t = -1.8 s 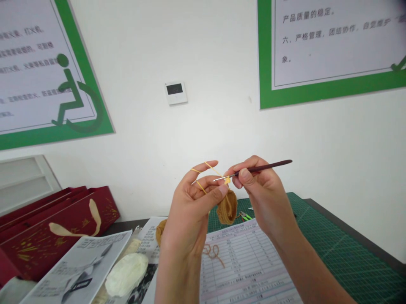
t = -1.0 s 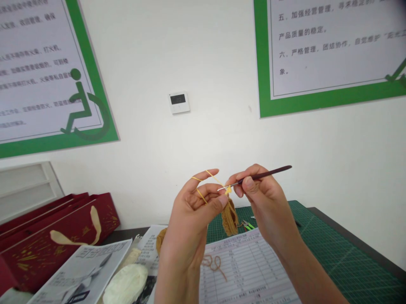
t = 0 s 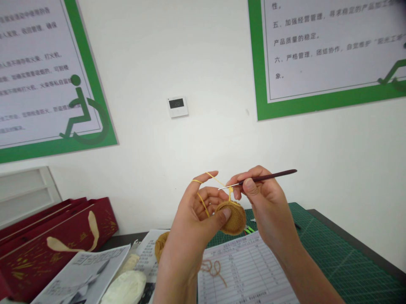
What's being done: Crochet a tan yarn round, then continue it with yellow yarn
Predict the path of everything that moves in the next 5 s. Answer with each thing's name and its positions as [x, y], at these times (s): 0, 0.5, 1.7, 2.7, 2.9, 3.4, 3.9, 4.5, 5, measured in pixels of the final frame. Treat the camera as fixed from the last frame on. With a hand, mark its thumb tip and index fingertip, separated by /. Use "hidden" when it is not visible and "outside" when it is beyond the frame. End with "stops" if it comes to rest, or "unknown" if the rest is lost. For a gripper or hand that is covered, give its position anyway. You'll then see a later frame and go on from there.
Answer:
dark red crochet hook: [261, 178] [262, 178] [272, 179] [267, 175] [269, 177] [265, 177] [259, 178] [270, 182] [267, 177]
left hand: [233, 208]/[217, 174] [232, 206]/[217, 173] [234, 205]/[220, 173] [241, 209]/[225, 171] [238, 206]/[221, 172] [240, 211]/[222, 171] [234, 196]/[219, 172] [235, 195]/[217, 172] [232, 197]/[217, 174]
right hand: [244, 177]/[244, 183] [247, 176]/[246, 182] [247, 179]/[250, 186] [248, 174]/[251, 182] [250, 175]/[250, 183] [249, 176]/[250, 183] [246, 177]/[245, 183] [250, 184]/[248, 187] [256, 179]/[253, 183]

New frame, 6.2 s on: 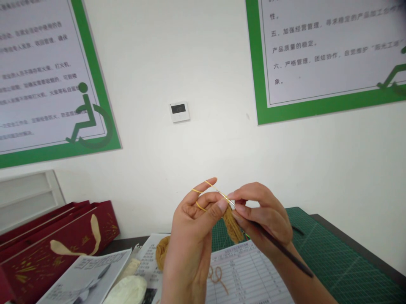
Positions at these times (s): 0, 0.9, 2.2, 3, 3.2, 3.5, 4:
dark red crochet hook: [265, 234] [247, 186] [272, 212] [257, 190] [258, 188] [263, 184] [286, 196]
tan crocheted round: [233, 225] [232, 226] [240, 249] [237, 227] [234, 226] stops
yellow yarn strand: [211, 185] [209, 183] [220, 190] [215, 187] [217, 189] [217, 190] [219, 192]
left hand: [228, 200]/[215, 179] [228, 201]/[215, 179] [238, 210]/[228, 185] [233, 206]/[223, 185] [232, 206]/[224, 188] [231, 206]/[224, 191] [232, 207]/[224, 192]
right hand: [234, 214]/[233, 217] [239, 181]/[239, 196] [247, 210]/[247, 209] [238, 192]/[240, 193] [242, 190]/[242, 191] [250, 188]/[249, 189] [255, 199]/[250, 200]

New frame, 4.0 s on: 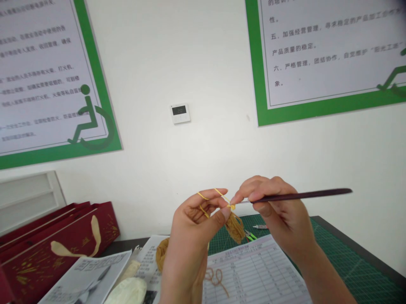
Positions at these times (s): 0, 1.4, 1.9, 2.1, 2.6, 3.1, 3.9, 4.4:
dark red crochet hook: [287, 198] [256, 184] [260, 198] [261, 198] [265, 256] [277, 191] [260, 189] [259, 183]
tan crocheted round: [235, 227] [229, 229] [235, 224] [229, 226] [232, 227] [235, 237] [237, 227] [244, 221]
left hand: [233, 208]/[225, 194] [231, 207]/[225, 193] [231, 204]/[221, 188] [228, 202]/[221, 186] [232, 203]/[220, 188] [232, 212]/[227, 196] [234, 204]/[225, 197] [239, 212]/[228, 190]
right hand: [256, 201]/[251, 202] [249, 181]/[249, 196] [237, 199]/[239, 199] [239, 198]/[240, 198] [233, 210]/[229, 218] [261, 195]/[258, 196] [243, 191]/[242, 192] [247, 183]/[246, 189]

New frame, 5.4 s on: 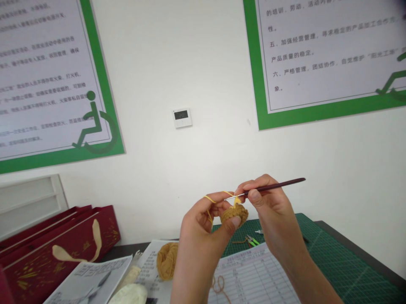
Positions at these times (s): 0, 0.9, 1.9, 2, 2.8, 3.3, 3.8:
dark red crochet hook: [266, 187] [267, 187] [266, 188] [266, 188] [256, 214] [257, 217] [260, 214]
tan crocheted round: [234, 215] [235, 219] [235, 222] [234, 221] [222, 221] [223, 223] [230, 215]
yellow yarn strand: [227, 193] [228, 193] [229, 194] [229, 194] [212, 188] [187, 191] [200, 214]
left hand: [242, 216]/[233, 198] [241, 216]/[232, 197] [235, 214]/[233, 198] [235, 214]/[233, 198] [225, 212]/[214, 182] [228, 210]/[171, 171] [160, 197]/[172, 213]
right hand: [249, 189]/[248, 191] [250, 189]/[248, 191] [252, 189]/[249, 192] [252, 189]/[248, 192] [228, 210]/[226, 207] [225, 215]/[230, 214] [228, 207]/[236, 212]

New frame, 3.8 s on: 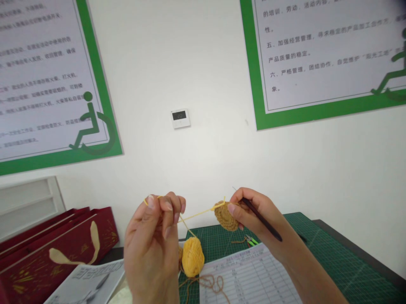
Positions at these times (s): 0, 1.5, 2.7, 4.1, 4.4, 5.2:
dark red crochet hook: [256, 214] [252, 216] [290, 233] [277, 202] [224, 219] [254, 186]
tan crocheted round: [227, 215] [221, 203] [220, 206] [244, 212] [245, 259] [264, 213]
yellow yarn strand: [197, 215] [204, 206] [199, 205] [212, 195] [201, 228] [206, 199]
left hand: [157, 198]/[168, 214] [227, 213]/[220, 199] [218, 206]/[215, 201] [242, 225]/[217, 178] [208, 211]/[206, 175] [165, 204]/[175, 214]
right hand: [225, 208]/[233, 212] [228, 199]/[230, 206] [259, 214]/[261, 224] [254, 196]/[260, 199] [218, 224]/[217, 224] [244, 188]/[250, 194]

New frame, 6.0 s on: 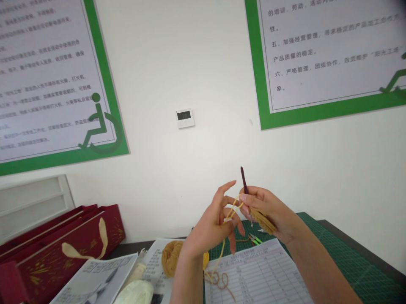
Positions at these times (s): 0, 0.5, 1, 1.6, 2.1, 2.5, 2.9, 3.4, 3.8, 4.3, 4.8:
dark red crochet hook: [246, 193] [241, 200] [238, 200] [243, 192] [249, 199] [247, 203] [252, 236] [256, 239] [259, 239] [263, 243] [276, 242]
tan crocheted round: [264, 222] [263, 226] [257, 230] [230, 217] [230, 219] [225, 224] [222, 224] [229, 219] [228, 215] [233, 216] [236, 213]
yellow yarn strand: [232, 209] [212, 199] [211, 191] [192, 192] [192, 193] [201, 195] [204, 196] [205, 193] [213, 205] [211, 189] [224, 192]
left hand: [245, 227]/[237, 181] [189, 202]/[200, 210] [224, 198]/[214, 174] [215, 196]/[184, 167] [214, 199]/[186, 168] [212, 207]/[199, 171] [213, 209]/[203, 171] [225, 205]/[204, 174] [200, 198]/[206, 231] [227, 207]/[210, 179] [230, 213]/[228, 199]
right hand: [240, 195]/[243, 204] [236, 203]/[239, 212] [231, 203]/[234, 211] [228, 200]/[228, 199] [229, 202]/[232, 201] [227, 208]/[228, 206] [226, 218]/[219, 219] [234, 214]/[226, 213] [237, 213]/[230, 212] [239, 215]/[232, 214] [243, 215]/[242, 212]

